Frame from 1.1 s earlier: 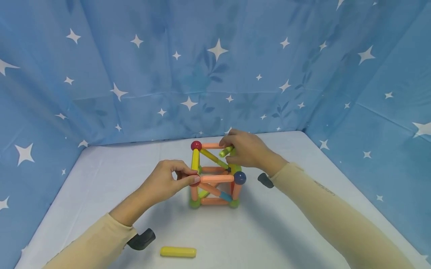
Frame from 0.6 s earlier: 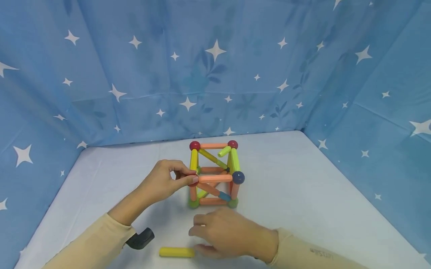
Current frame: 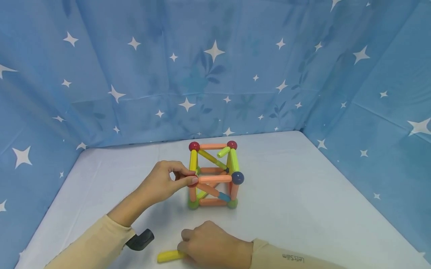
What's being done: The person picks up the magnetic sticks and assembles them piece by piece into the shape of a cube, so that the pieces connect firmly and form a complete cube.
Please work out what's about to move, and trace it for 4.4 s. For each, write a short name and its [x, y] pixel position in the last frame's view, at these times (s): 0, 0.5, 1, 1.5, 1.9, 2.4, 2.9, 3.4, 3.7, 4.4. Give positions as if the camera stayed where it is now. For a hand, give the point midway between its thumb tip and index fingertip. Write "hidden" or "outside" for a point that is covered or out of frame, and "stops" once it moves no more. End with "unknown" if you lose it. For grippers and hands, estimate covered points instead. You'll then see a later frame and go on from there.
long yellow magnetic stick: [174, 255] [197, 212] [213, 159] [210, 164] [204, 145] [212, 148] [208, 161] [207, 164] stops
right hand: [188, 262] [208, 209] [217, 162] [216, 166] [211, 151] [217, 152] [209, 163] [209, 169] stops

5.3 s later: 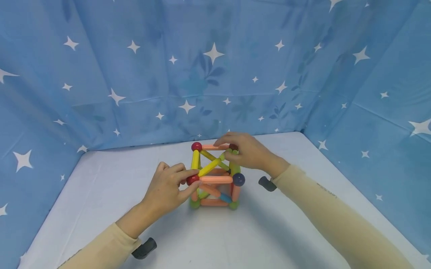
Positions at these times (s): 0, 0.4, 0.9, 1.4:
right hand: [221, 152] [233, 143] [233, 146] [235, 145]

